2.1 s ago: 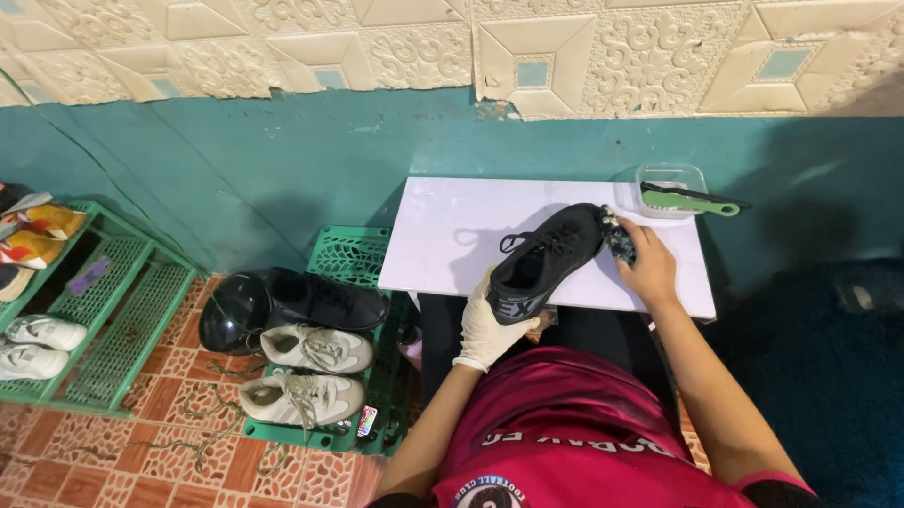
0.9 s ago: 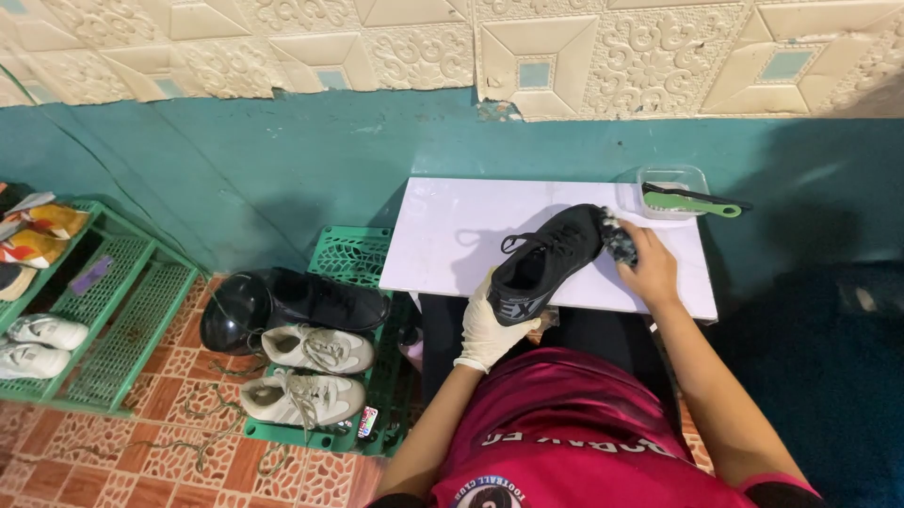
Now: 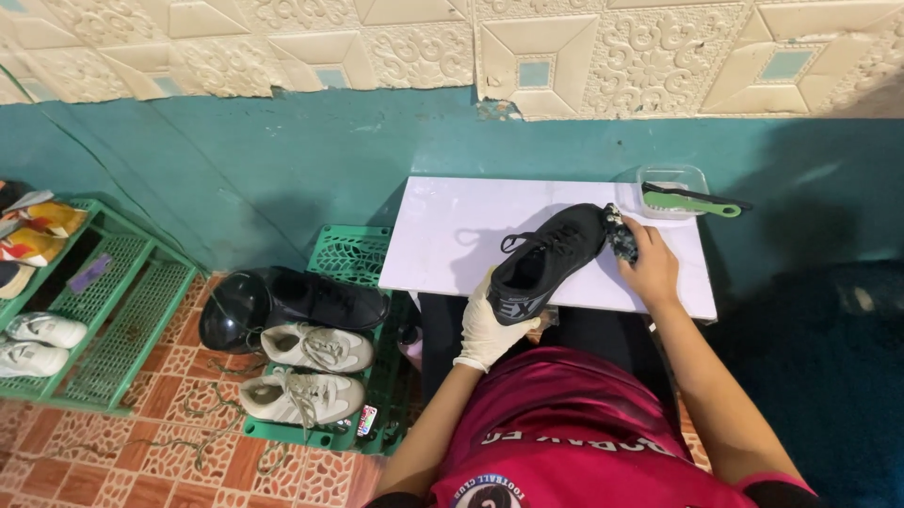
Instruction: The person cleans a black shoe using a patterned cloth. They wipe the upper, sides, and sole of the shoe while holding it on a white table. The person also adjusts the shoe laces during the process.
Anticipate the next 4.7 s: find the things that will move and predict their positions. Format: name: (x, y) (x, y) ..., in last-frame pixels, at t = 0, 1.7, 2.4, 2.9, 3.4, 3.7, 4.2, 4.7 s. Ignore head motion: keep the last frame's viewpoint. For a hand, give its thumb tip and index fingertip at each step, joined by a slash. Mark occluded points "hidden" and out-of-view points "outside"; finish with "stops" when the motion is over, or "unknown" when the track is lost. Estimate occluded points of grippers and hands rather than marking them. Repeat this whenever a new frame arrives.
black lace-up sneaker: (547, 261) hidden hidden hidden hidden (517, 123) (511, 114) (515, 109)
dark patterned cloth: (620, 236) (594, 208) (633, 201) (646, 191) (600, 130) (590, 98) (588, 102) (593, 106)
right hand: (619, 258)/(621, 218) (593, 217)/(593, 194) (633, 215)/(638, 190) (655, 207)/(646, 181) (597, 137)/(593, 123) (586, 101)/(581, 88) stops

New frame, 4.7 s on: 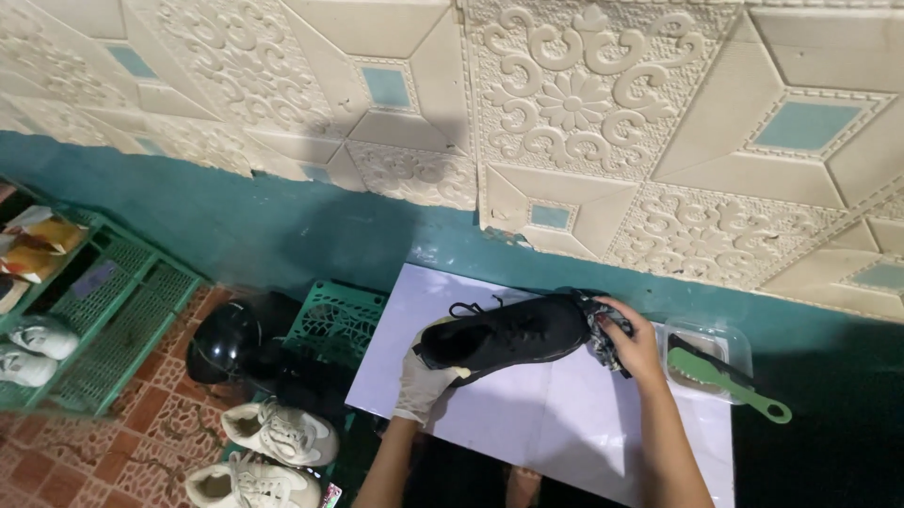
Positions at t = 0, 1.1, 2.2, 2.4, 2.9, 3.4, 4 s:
left hand: (469, 360)/(447, 325) (489, 371)/(457, 327) (484, 381)/(456, 322) stops

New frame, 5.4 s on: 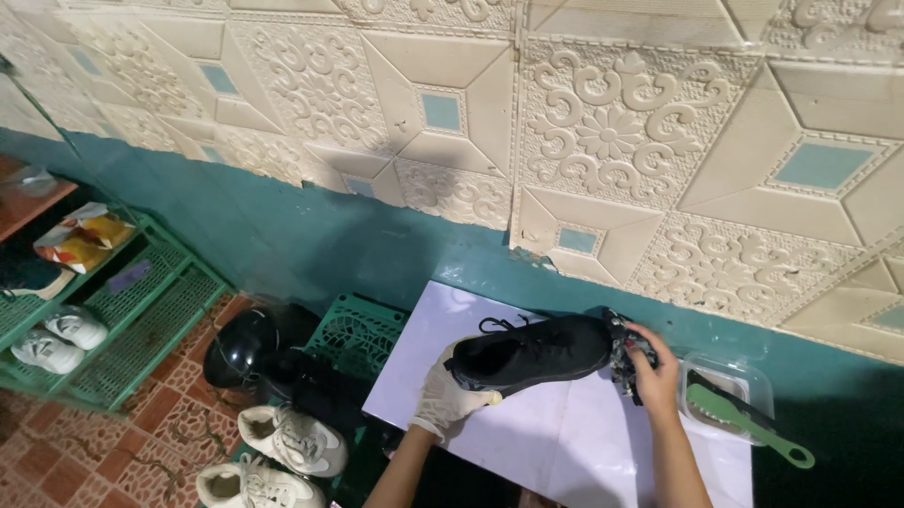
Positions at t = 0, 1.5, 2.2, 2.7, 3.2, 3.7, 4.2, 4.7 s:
black lace-up sneaker: (533, 354) (528, 355) (531, 348) (531, 348) (533, 368) stops
dark patterned cloth: (626, 353) (623, 356) (621, 351) (628, 351) (631, 394) (620, 402) (617, 412) (612, 412)
left hand: (499, 394)/(477, 339) (501, 395)/(478, 339) (504, 387)/(478, 337) (507, 391)/(487, 342) (499, 405)/(491, 349) (504, 406)/(490, 359) stops
right hand: (629, 348)/(626, 326) (629, 351)/(622, 329) (622, 344)/(619, 323) (628, 339)/(636, 314) (628, 393)/(623, 367) (608, 395)/(608, 377) (602, 398)/(604, 382) (598, 405)/(600, 388)

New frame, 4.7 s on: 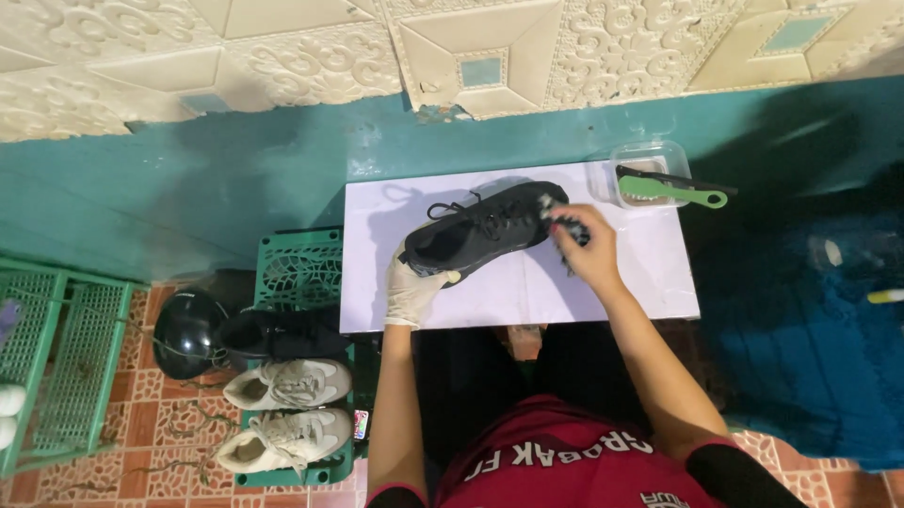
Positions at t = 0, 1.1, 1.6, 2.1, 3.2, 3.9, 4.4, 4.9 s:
dark patterned cloth: (566, 231) (554, 243) (557, 247) (551, 244) (581, 206) (568, 197) (565, 223) (461, 272)
left hand: (464, 270)/(438, 237) (425, 263)/(420, 250) (423, 260)/(417, 248) (428, 253)/(422, 251) (426, 253)/(418, 250) stops
right hand: (552, 231)/(550, 214) (549, 248)/(545, 226) (542, 248)/(538, 242) (539, 242)/(536, 237) (576, 205)/(574, 196) (566, 191)/(566, 178) (555, 222)/(553, 208) (455, 278)/(448, 265)

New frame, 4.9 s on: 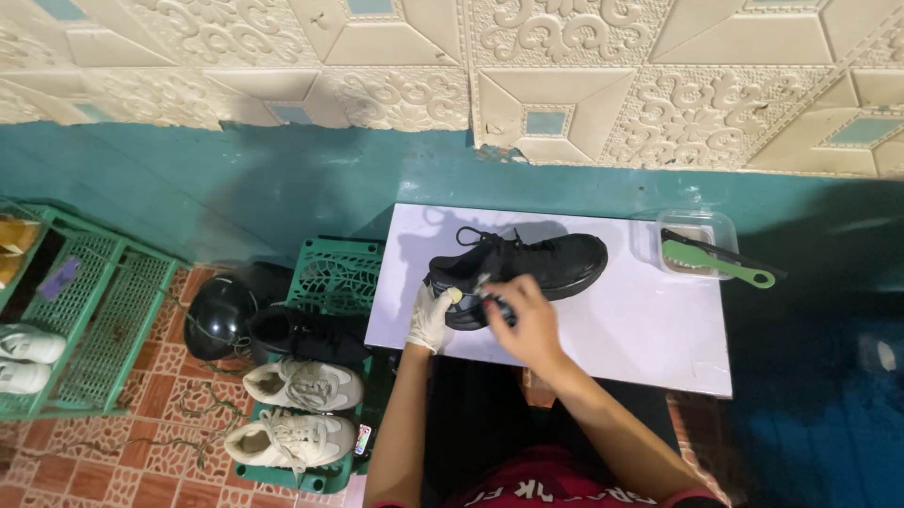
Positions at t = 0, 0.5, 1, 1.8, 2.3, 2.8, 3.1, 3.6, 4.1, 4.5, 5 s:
black lace-up sneaker: (517, 271) (528, 285) (531, 286) (550, 306) (549, 312) (550, 312) (549, 313) (557, 315) (559, 318) (568, 318) (567, 322)
dark patterned cloth: (496, 303) (560, 324) (612, 349) (646, 310) (655, 325) (663, 321) (655, 310) (634, 309) (647, 296) (618, 331) (630, 307)
left hand: (462, 283)/(453, 273) (479, 313)/(460, 277) (476, 298)/(434, 278) (513, 350)/(487, 295) (506, 332)/(494, 302) (504, 327)/(498, 301) (513, 331)/(502, 303) (546, 330)/(514, 294) (547, 342)/(531, 309) (550, 342)/(545, 310) (553, 324)/(521, 307)
right hand: (489, 308)/(485, 294) (552, 324)/(546, 307) (609, 340)/(606, 326) (645, 295)/(646, 283) (650, 292)/(644, 292) (651, 294)/(646, 293) (649, 282)/(645, 278) (630, 280)/(628, 280) (638, 273)/(639, 275) (601, 319)/(601, 324) (613, 290)/(616, 292)

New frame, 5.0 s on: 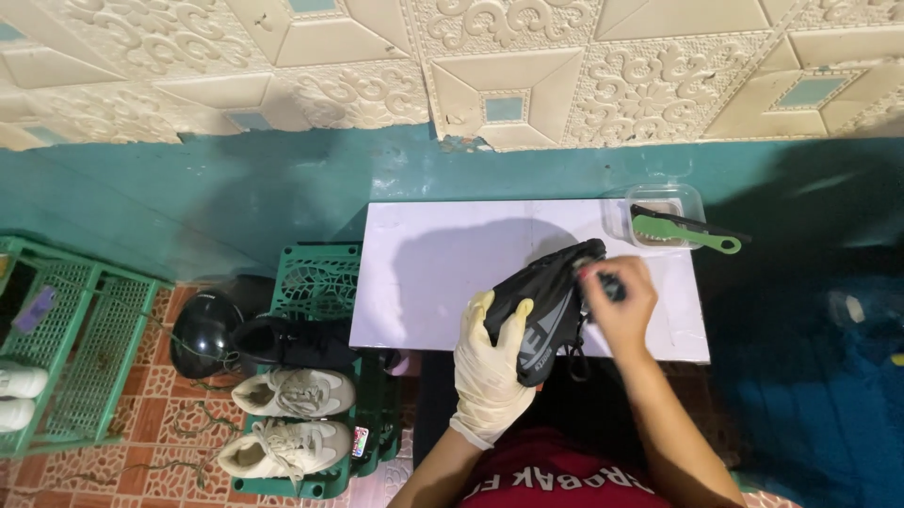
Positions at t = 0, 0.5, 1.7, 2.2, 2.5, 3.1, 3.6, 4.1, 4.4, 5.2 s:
black lace-up sneaker: (542, 306) (549, 299) (540, 309) (528, 290) (530, 290) (501, 281) (490, 276) (515, 286) (544, 300) (548, 303)
dark patterned cloth: (605, 285) (600, 319) (612, 278) (545, 310) (547, 303) (611, 276) (623, 288) (600, 293) (526, 349) (521, 330)
left hand: (528, 309)/(496, 296) (551, 319)/(515, 310) (508, 317)/(486, 304) (508, 326)/(481, 284) (481, 286)/(479, 284) (488, 342)/(419, 299) (490, 352)/(428, 299) (500, 342)/(491, 338) (494, 352)/(495, 339) (538, 388)/(497, 320)
right hand: (586, 270)/(589, 272) (577, 307)/(579, 309) (598, 264)/(599, 270) (532, 303)/(534, 309) (538, 297)/(540, 301) (611, 254)/(613, 259) (622, 260)/(627, 265) (600, 276)/(603, 281) (512, 359)/(515, 357) (520, 333)/(517, 326)

